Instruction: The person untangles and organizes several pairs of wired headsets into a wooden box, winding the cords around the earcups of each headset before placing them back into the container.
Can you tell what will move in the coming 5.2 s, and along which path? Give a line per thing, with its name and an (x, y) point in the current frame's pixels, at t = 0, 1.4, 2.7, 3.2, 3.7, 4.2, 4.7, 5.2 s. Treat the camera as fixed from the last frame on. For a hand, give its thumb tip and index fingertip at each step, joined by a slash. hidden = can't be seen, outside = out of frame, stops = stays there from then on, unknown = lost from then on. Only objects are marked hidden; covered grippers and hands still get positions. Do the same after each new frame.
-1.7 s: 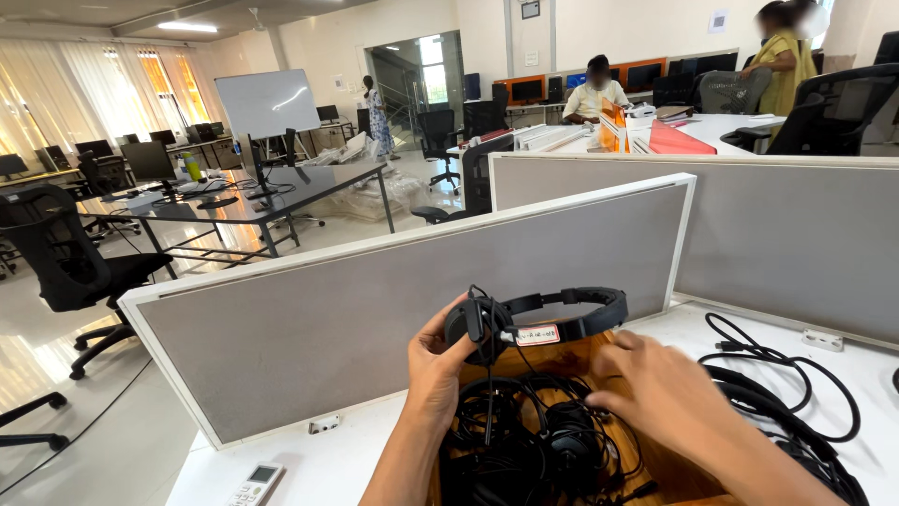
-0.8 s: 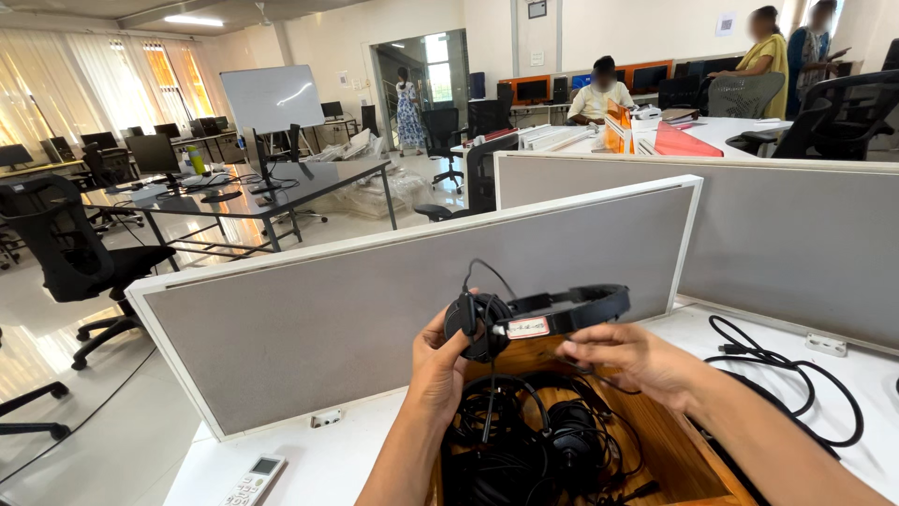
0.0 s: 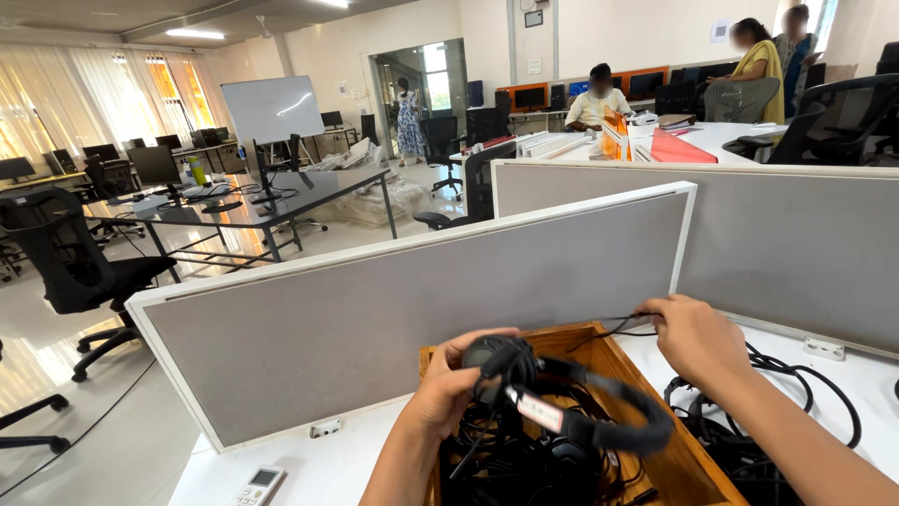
black headset with red-bordered label: (545, 395) (527, 350) (550, 386) (531, 383) (495, 348) (520, 367) (515, 358) (517, 351)
left hand: (497, 374)/(514, 335) (476, 339)/(497, 322) (487, 359)/(518, 355) (469, 352)/(498, 344) (416, 335)/(458, 316) (467, 330)/(490, 341) (455, 324)/(488, 339) (446, 322)/(494, 342)
right hand: (660, 321)/(640, 314) (514, 375)/(517, 407) (540, 337)/(536, 329) (564, 332)/(554, 331) (632, 327)/(634, 331) (630, 344)/(635, 342) (554, 352)/(533, 365) (572, 319)/(563, 331)

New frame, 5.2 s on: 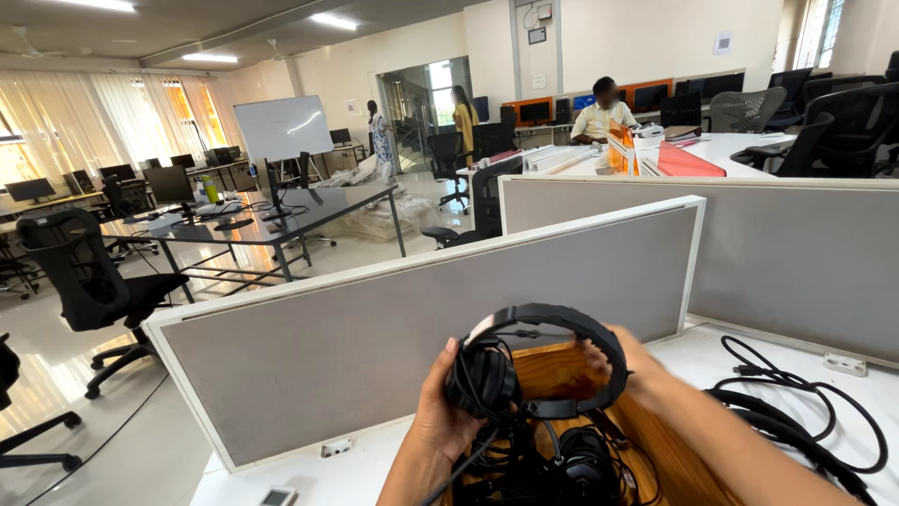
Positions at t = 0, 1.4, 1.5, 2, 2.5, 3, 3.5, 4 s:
black headset with red-bordered label: (520, 368) (552, 395) (555, 397) (526, 407) (502, 359) (509, 371) stops
left hand: (448, 340)/(496, 359) (542, 425)/(537, 371) (530, 431)/(531, 376) (484, 400)/(496, 356) (491, 369)/(473, 339) (522, 378)/(504, 348) (510, 370)/(498, 350) (487, 349)/(489, 355)
right hand: (575, 333)/(566, 346) (556, 327)/(576, 336) (553, 320)/(566, 332) (534, 384)/(523, 403) (509, 407)/(508, 446) (524, 407)/(529, 407) (535, 354)/(526, 344) (537, 367)/(525, 348)

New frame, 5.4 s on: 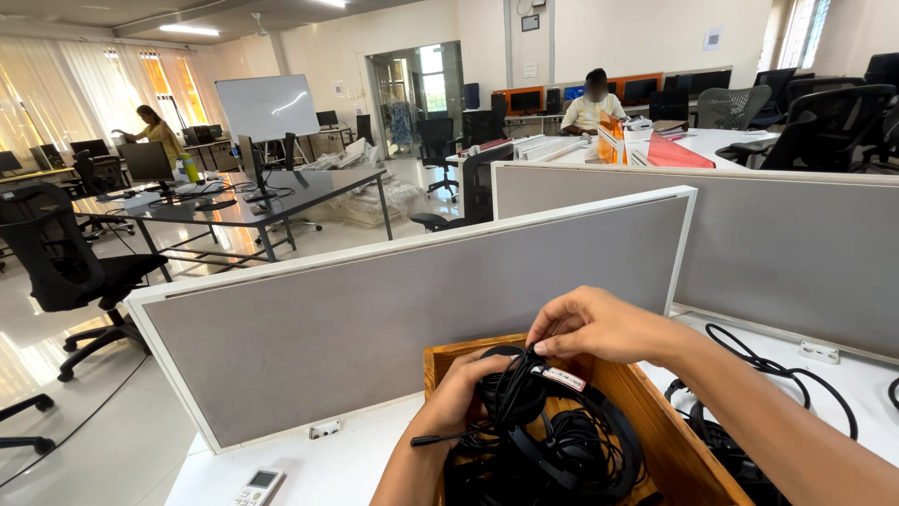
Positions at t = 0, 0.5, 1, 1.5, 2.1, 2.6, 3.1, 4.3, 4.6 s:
black headset with red-bordered label: (544, 406) (539, 408) (540, 413) (537, 411) (533, 407) (537, 406) (532, 392) (542, 410) (543, 411)
left hand: (510, 355)/(520, 369) (505, 359)/(520, 361) (511, 369)/(522, 366) (502, 361)/(516, 365) (501, 360)/(508, 367) (504, 359)/(517, 369) (489, 333)/(501, 352) (507, 348)/(515, 364) (510, 354)/(516, 367)
right hand: (537, 348)/(529, 349) (545, 365)/(531, 359) (551, 376)/(544, 376) (545, 366)/(537, 369) (562, 383)/(547, 374) (535, 400)/(511, 328) (544, 365)/(525, 338) (544, 376)/(538, 354) (555, 376)/(541, 352)

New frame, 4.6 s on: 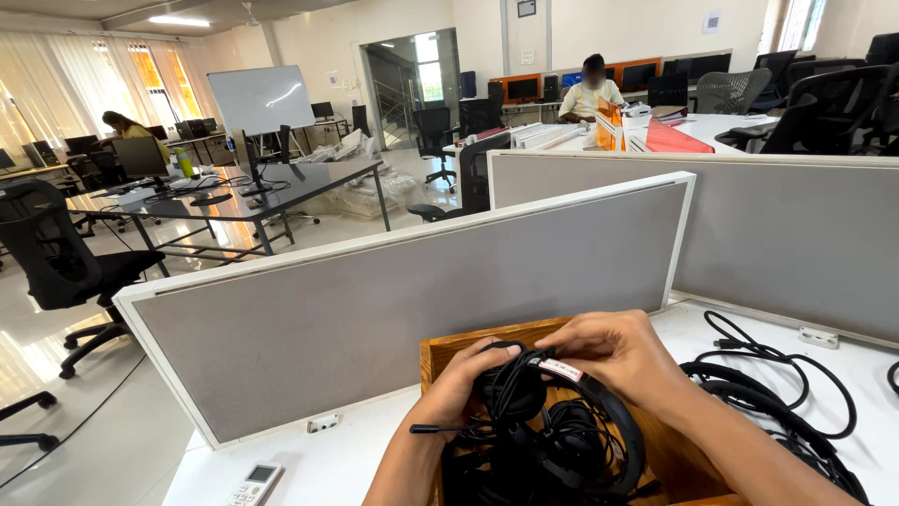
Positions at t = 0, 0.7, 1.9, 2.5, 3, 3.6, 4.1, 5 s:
black headset with red-bordered label: (545, 402) (534, 403) (535, 407) (537, 404) (534, 393) (590, 338) (815, 301) (789, 416)
left hand: (510, 345)/(517, 359) (495, 357)/(510, 347) (508, 360)/(517, 350) (506, 356)/(516, 349) (490, 339)/(507, 341) (532, 293)/(535, 290) (726, 232)/(715, 260) (770, 368)/(756, 343)
right hand: (556, 367)/(542, 343) (544, 383)/(518, 341) (545, 390)/(529, 345) (556, 380)/(537, 342) (550, 380)/(530, 330) (623, 368)/(661, 320) (784, 324)/(850, 275) (774, 392)/(787, 419)

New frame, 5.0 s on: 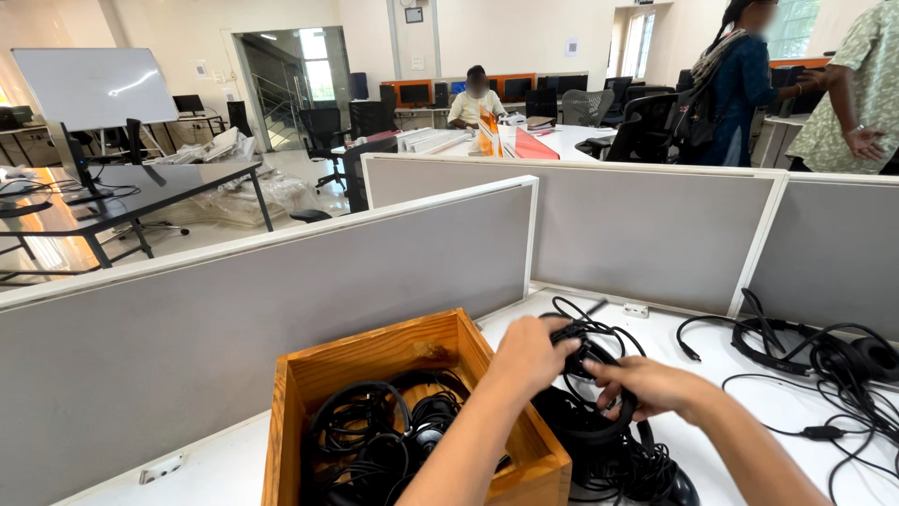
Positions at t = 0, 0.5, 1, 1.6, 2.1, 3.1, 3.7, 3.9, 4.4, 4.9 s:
black headset with red-bordered label: (587, 379) (580, 388) (550, 386) stops
black headset with USB plug: (365, 447) (365, 447) (365, 447) (342, 460) (357, 414) (495, 291) (520, 298) (523, 295) (530, 306) (516, 302)
black headset with white tag: (437, 416) (437, 416) (437, 416) (437, 416) (437, 416) (437, 416) (437, 416) (437, 416) (433, 429) (334, 343)
coiled black cable: hidden hidden hidden hidden hidden (333, 437) (321, 415) (306, 440) stops
left hand: (578, 342)/(572, 323) (596, 415)/(574, 338) (485, 384)/(476, 338) (322, 352)/(317, 342) (305, 354)/(313, 345) (357, 484)/(362, 405) (353, 469)/(343, 418) (396, 464)/(412, 364) (404, 472)/(450, 406) (323, 415)/(363, 311)
right hand: (590, 362)/(603, 384) (597, 391)/(609, 375) (575, 359)/(593, 321) outside/(357, 436) (376, 376)/(387, 393) (570, 274)/(519, 260) (610, 269)/(542, 264) (609, 263)/(543, 260) (602, 276)/(543, 276) (585, 270)/(529, 279)

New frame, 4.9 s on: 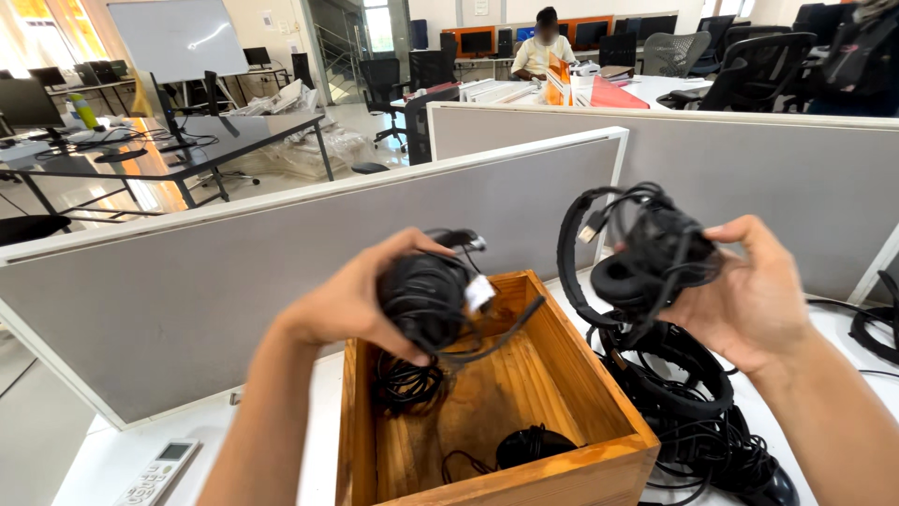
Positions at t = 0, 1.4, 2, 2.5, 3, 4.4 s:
black headset with USB plug: (635, 260) (479, 366) (489, 373) (471, 397) stops
black headset with white tag: (433, 292) (260, 387) (309, 387) (440, 363) (471, 321) (467, 302)
left hand: (414, 364)/(451, 262) (293, 466)/(366, 328) (342, 459)/(408, 330) (435, 411)/(470, 327) (472, 374)/(428, 251) (446, 281)/(473, 268)
right hand: (710, 229)/(631, 238) (456, 370)/(487, 344) (474, 390)/(519, 333) (479, 319)/(466, 290) (482, 358)/(495, 268) (529, 272)/(514, 271)

